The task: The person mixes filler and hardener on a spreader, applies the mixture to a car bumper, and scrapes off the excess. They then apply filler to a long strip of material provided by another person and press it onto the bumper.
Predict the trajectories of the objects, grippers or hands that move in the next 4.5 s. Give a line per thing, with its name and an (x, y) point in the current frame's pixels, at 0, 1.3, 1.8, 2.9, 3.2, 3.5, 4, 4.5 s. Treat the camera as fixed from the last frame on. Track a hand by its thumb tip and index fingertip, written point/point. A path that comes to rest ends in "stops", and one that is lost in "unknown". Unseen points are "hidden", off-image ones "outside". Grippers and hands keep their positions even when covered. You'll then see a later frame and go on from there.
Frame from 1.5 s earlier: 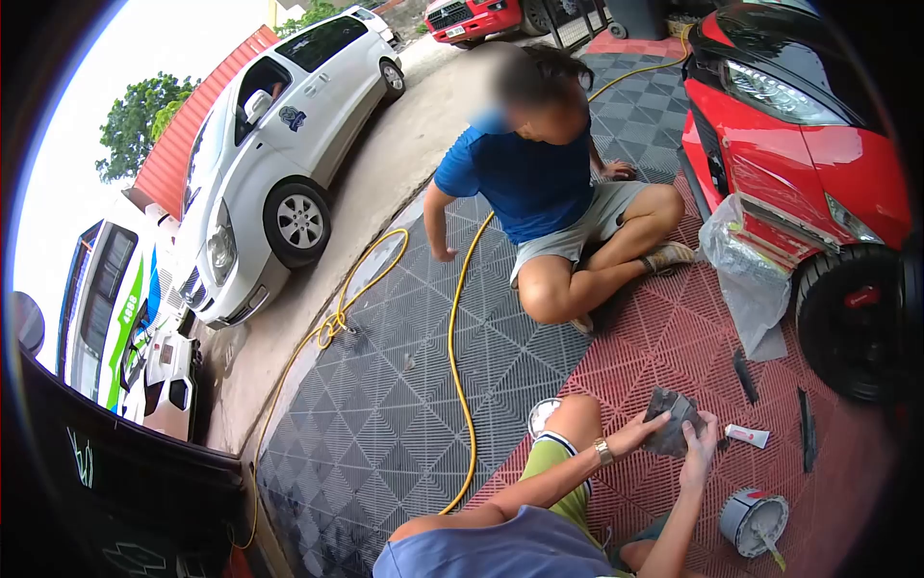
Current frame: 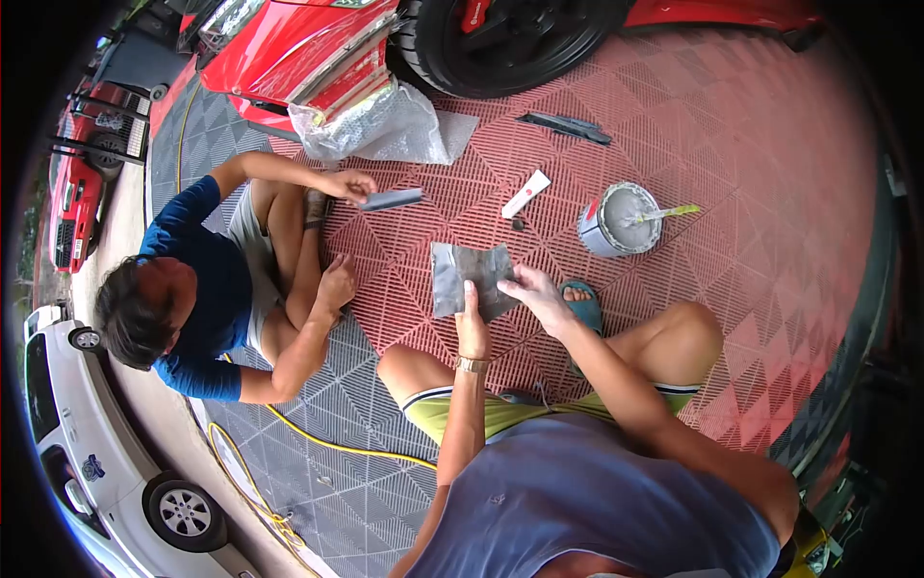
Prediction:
metal spreader: (455, 279) (477, 311) (482, 310) (470, 305) (469, 299) (497, 339) (477, 316) (457, 293)
metal spreader: (492, 277) (496, 288) (540, 290) (502, 288) (505, 285) (497, 310) (545, 274) (523, 302)
left hand: (467, 284)/(475, 275) (498, 317)/(501, 302) (479, 313)/(479, 296) (492, 309)/(491, 292) (492, 305)/(488, 291) (503, 328)/(508, 320) (485, 323)/(490, 308) (463, 304)/(461, 289)
right hand: (499, 285)/(497, 280) (484, 269)/(496, 262) (531, 263)/(522, 271) (491, 259)/(502, 259) (495, 255)/(507, 257) (481, 286)/(491, 277) (546, 254)/(541, 256) (533, 285)/(531, 287)

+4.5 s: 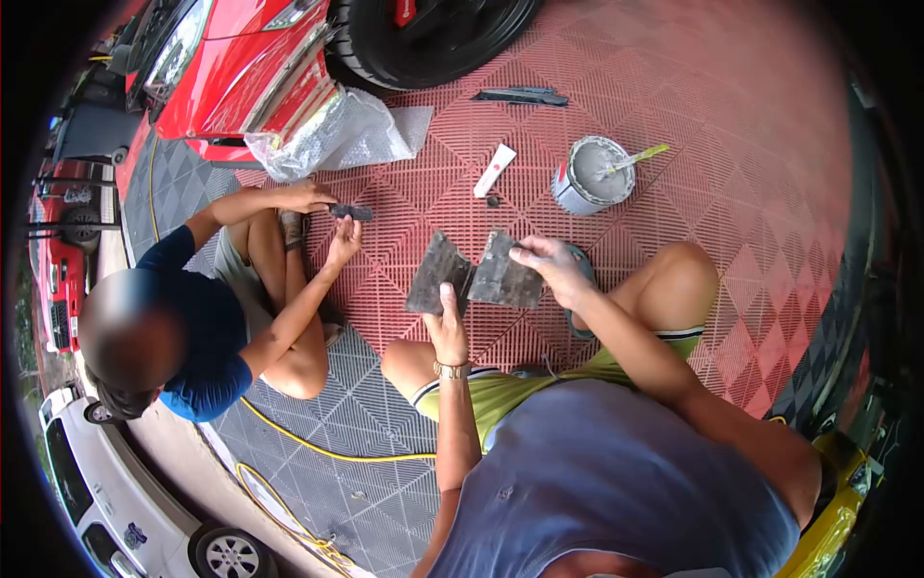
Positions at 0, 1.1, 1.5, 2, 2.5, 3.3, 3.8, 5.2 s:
metal spreader: (439, 276) (443, 291) (460, 290) (510, 323) (471, 311) (486, 277) (482, 260) (538, 184)
metal spreader: (507, 272) (517, 241) (511, 290) (501, 287) (522, 274) (533, 240) (530, 255) (694, 200)
yellow-handled stirring stick: (634, 159) (634, 159) (634, 159) (634, 159) (634, 159) (634, 159) (634, 159) (663, 153)
left hand: (447, 286)/(443, 272) (447, 300)/(449, 288) (464, 295)/(465, 278) (515, 323)/(517, 313) (472, 304)/(473, 305) (490, 280)/(487, 265) (467, 283)/(477, 247) (518, 182)/(512, 172)
right hand: (513, 252)/(512, 256) (521, 224)/(512, 226) (497, 270)/(496, 268) (496, 275)/(495, 268) (531, 273)/(515, 260) (539, 229)/(535, 218) (534, 259)/(525, 252) (675, 150)/(669, 147)

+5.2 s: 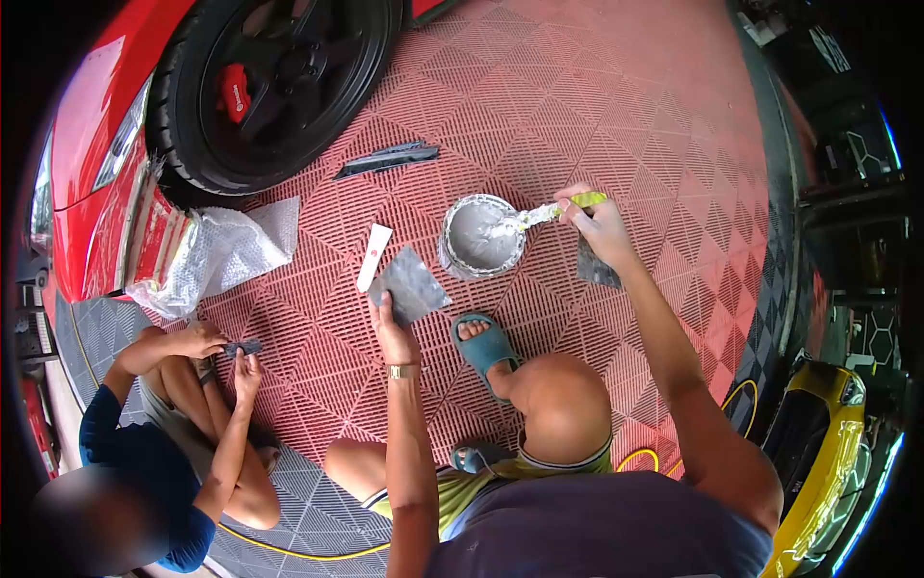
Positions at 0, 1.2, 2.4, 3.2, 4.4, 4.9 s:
metal spreader: (410, 286) (397, 294) (390, 321) (442, 247) (439, 222) (443, 223)
metal spreader: (596, 263) (609, 253) (697, 244) (618, 270) (640, 279) (640, 284)
yellow-handled stirring stick: (549, 211) (541, 220) (600, 180) (538, 223) (525, 235) (530, 236)
left hand: (384, 295)/(379, 278) (379, 302)/(375, 289) (372, 330)/(370, 321) (414, 249)/(419, 236) (408, 217)/(416, 207) (412, 217)/(422, 209)
right hand: (563, 206)/(555, 202) (584, 200)/(570, 204) (684, 165)/(661, 161) (595, 214)/(577, 210) (591, 244)/(580, 256) (593, 244)/(582, 253)

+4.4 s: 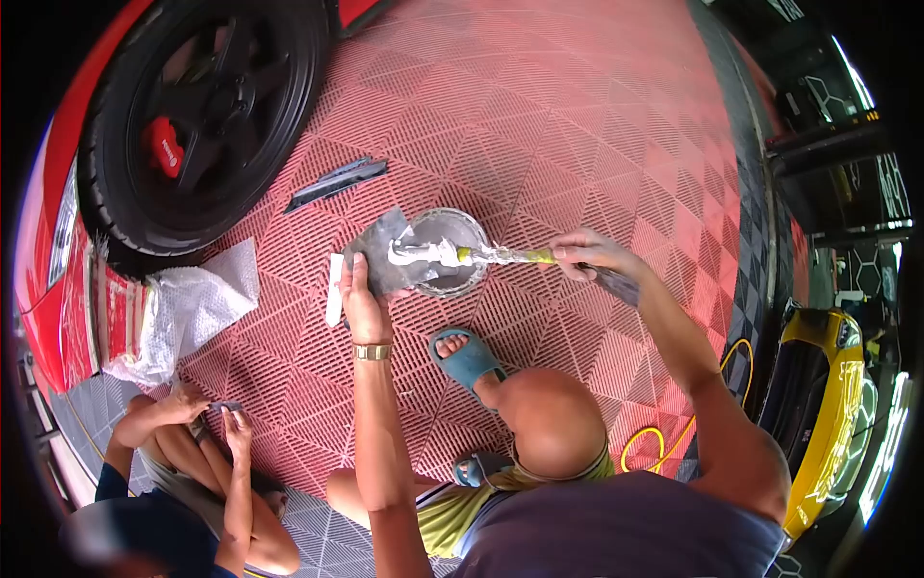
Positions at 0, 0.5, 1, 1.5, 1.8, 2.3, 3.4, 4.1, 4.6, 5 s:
metal spreader: (390, 254) (394, 255) (399, 267) (399, 266) (381, 261) (382, 246) (399, 251) (403, 236) (420, 237) (412, 241)
metal spreader: (616, 283) (617, 287) (605, 310) (600, 308) (606, 305) (552, 288) (581, 325) (611, 323) (517, 217) (459, 234)
yellow-handled stirring stick: (484, 256) (503, 254) (463, 267) (471, 257) (501, 235) (482, 248) (474, 252) (492, 257) stops
left hand: (356, 255)/(363, 242) (360, 256)/(370, 244) (370, 264)/(378, 252) (373, 260)/(382, 250) (355, 259)/(363, 247) (350, 247)/(357, 234) (371, 247)/(373, 238) (371, 238)/(378, 227) (395, 228)/(400, 219) (390, 227)/(389, 219)
right hand: (558, 253)/(547, 267) (560, 252)/(550, 261) (547, 265)/(537, 253) (550, 262)/(554, 258) (569, 253)/(574, 249) (504, 242)/(510, 241) (558, 275)/(560, 267) (602, 287)/(593, 292) (548, 233)/(533, 216) (455, 242)/(438, 228)

